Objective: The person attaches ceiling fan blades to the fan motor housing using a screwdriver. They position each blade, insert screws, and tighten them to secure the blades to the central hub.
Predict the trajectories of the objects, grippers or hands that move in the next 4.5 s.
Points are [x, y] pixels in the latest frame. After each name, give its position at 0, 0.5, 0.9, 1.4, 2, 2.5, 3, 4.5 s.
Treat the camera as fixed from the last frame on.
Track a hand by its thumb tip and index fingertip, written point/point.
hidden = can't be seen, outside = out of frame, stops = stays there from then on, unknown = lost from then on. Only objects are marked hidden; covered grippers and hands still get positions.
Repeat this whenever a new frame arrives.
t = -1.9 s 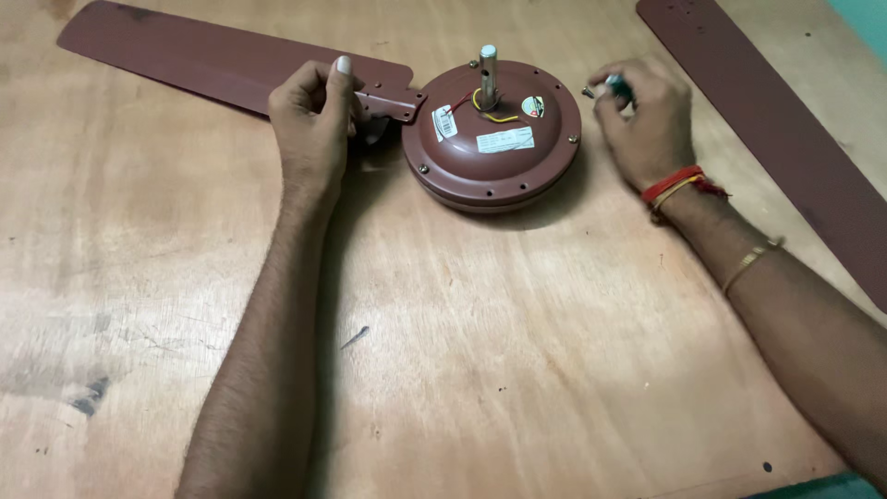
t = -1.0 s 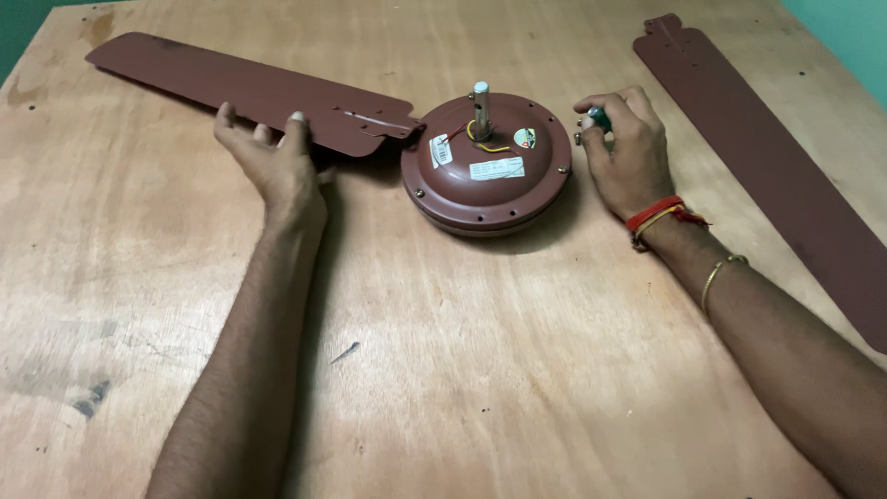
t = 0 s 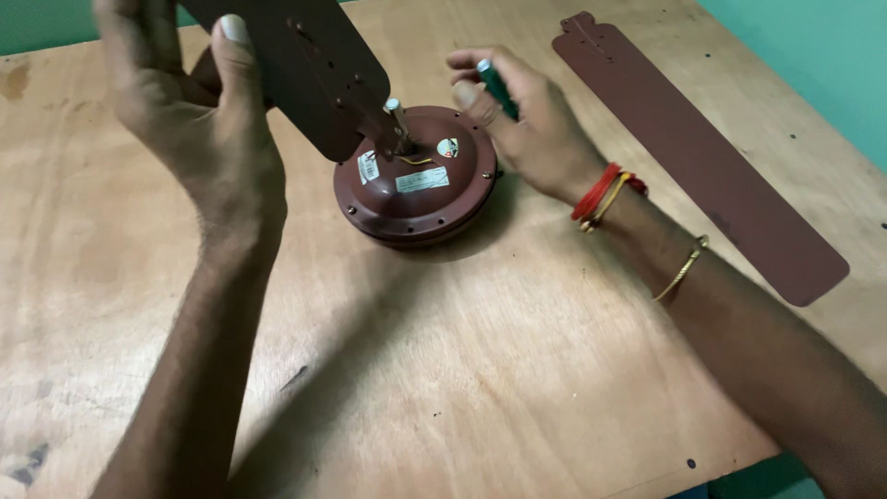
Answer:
maroon fan blade: [263, 35] [477, 71] [620, 95] [614, 107] stops
round maroon fan motor housing: [414, 175] [414, 175] [412, 178] [414, 183] [417, 185] [425, 184] [407, 192] [349, 205]
green screwdriver: [499, 91] [568, 43] [709, 72] [660, 16] [446, 137] [424, 221] [405, 232] [480, 210]
left hand: [234, 33]/outside [447, 129]/[399, 54] [368, 146]/[358, 113] [359, 148]/[364, 126] [325, 141]/[348, 138] [335, 141]/[337, 146] [343, 217]/[343, 193] [259, 189]/[263, 170]
right hand: [464, 95]/[459, 64] [531, 32]/[528, 68] [682, 78]/[712, 100] [618, 12]/[610, 29] [443, 136]/[444, 127] [414, 231]/[416, 211] [397, 244]/[396, 225] [476, 178]/[451, 201]

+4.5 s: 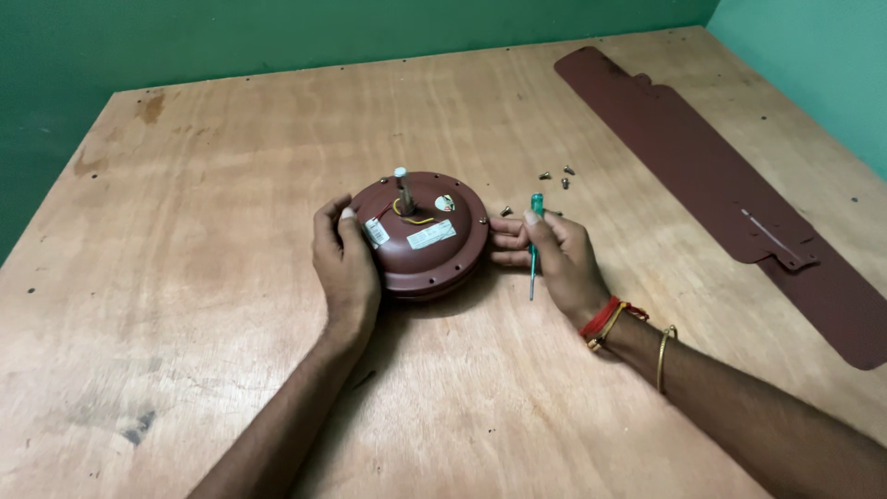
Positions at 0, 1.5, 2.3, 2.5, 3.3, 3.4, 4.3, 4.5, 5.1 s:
round maroon fan motor housing: [416, 233] [435, 227] [437, 226] [436, 225] [437, 237] [433, 237] [430, 225] stops
green screwdriver: [535, 243] [540, 226] [525, 213] [510, 202] hidden hidden hidden [507, 95] [544, 204]
left hand: [343, 216]/[344, 199] [316, 207]/[340, 212] [345, 199]/[342, 177] [352, 202]/[353, 181] [389, 185]/[407, 175] [391, 183]/[413, 179] [282, 251]/[325, 303] [267, 216]/[320, 240] [312, 196]/[335, 187]
right hand: [533, 214]/[508, 233] [542, 200]/[528, 226] [531, 210]/[527, 208] [523, 200]/[518, 195] [429, 204]/[430, 183] [431, 204]/[430, 186] [435, 117]/[485, 133] [495, 100]/[481, 91] [561, 147]/[539, 185]

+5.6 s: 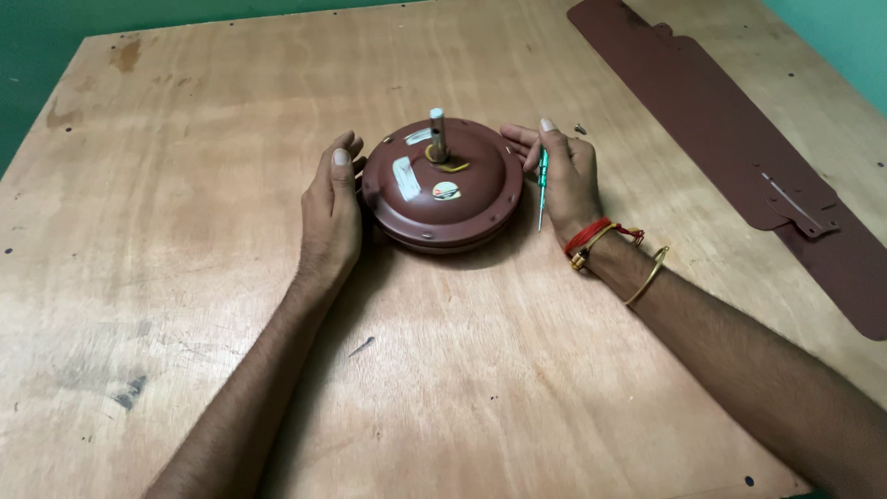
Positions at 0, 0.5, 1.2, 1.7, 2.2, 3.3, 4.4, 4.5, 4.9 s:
maroon fan blade: [699, 114] [699, 114] [699, 114] [699, 114] [695, 88] [627, 81] [643, 82] [641, 85] [654, 87]
round maroon fan motor housing: [441, 184] [444, 184] [442, 184] [445, 180] [438, 178] [439, 181] [428, 144] stops
green screwdriver: [543, 180] [541, 181] [538, 180] [584, 132] hidden [640, 109] [636, 108] [637, 111] [643, 115]
left hand: [340, 154]/[351, 136] [358, 159]/[360, 143] [371, 171]/[364, 144] [371, 170]/[365, 142] [362, 167]/[356, 143] [398, 238]/[388, 144] [547, 195]/[554, 180] [543, 208]/[559, 189] [511, 213]/[525, 196]
right hand: [553, 120]/[530, 167] [545, 122]/[529, 169] [541, 120]/[526, 167] [608, 75]/[587, 98] [690, 131]/[757, 103] [617, 86]/[619, 100] [616, 90]/[615, 107] [618, 91]/[614, 107] [627, 93]/[622, 102]

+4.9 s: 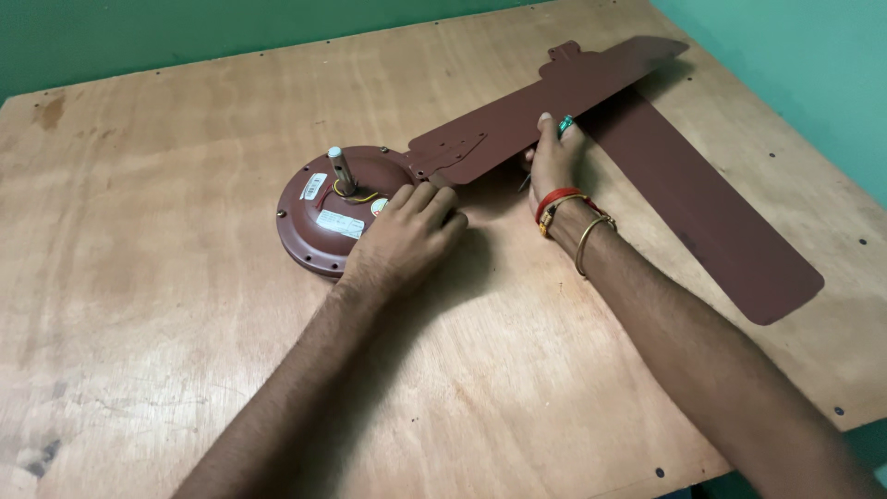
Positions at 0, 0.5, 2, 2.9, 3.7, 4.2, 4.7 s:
maroon fan blade: [552, 108] [570, 99] [569, 101] [578, 99] stops
left hand: [438, 234]/[450, 217] [390, 151]/[394, 142] [392, 146]/[396, 135] [381, 136]/[394, 126] [391, 133]/[400, 130] [401, 127]/[404, 110] [398, 132]/[403, 118]

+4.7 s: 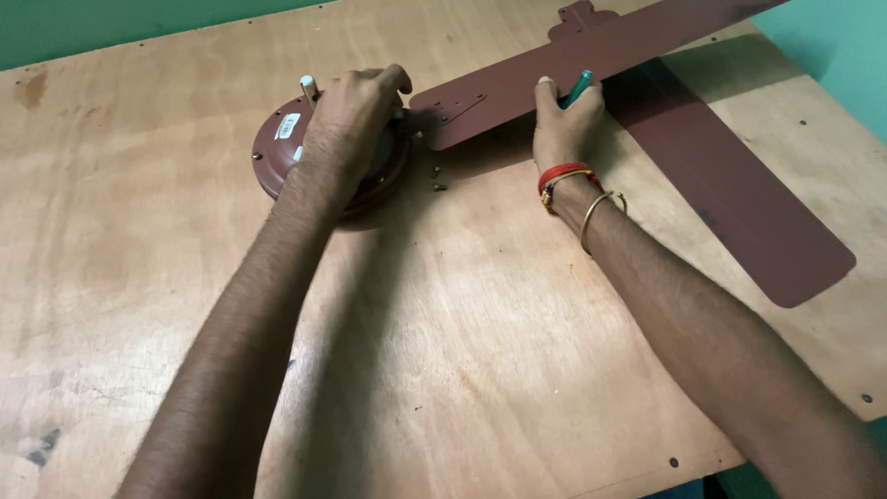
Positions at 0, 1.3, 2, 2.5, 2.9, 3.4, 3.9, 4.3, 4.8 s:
maroon fan blade: [588, 58] [586, 58] [583, 58] [579, 56] [583, 53] [598, 46] [576, 54] [570, 54] [569, 52]
green screwdriver: [574, 93] [575, 91] [576, 89] [575, 86] [572, 86] [489, 67] [380, 43] [352, 65] [356, 64]
left hand: [391, 105]/[396, 89] [401, 108]/[387, 104] [396, 109]/[401, 77] [389, 106]/[391, 74] [414, 103]/[417, 71] [587, 69]/[581, 64] outside [333, 12]/[323, 17] [328, 8]/[323, 24]
right hand: [545, 78]/[562, 84] [548, 75]/[561, 79] [546, 74]/[559, 82] [545, 73]/[558, 81] [544, 74]/[559, 80] [549, 69]/[550, 72] stops

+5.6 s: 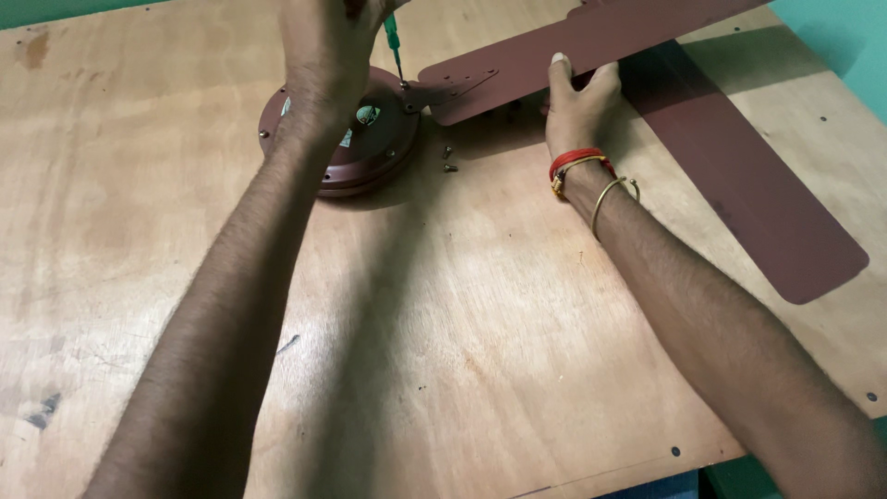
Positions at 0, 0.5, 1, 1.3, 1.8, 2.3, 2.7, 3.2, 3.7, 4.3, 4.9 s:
left hand: outside outside/[366, 14] outside outside/[365, 5] outside/[367, 10] outside [391, 1]/[377, 6] [390, 3]/[378, 16] outside/[365, 7] outside/[376, 15] outside/[368, 15]

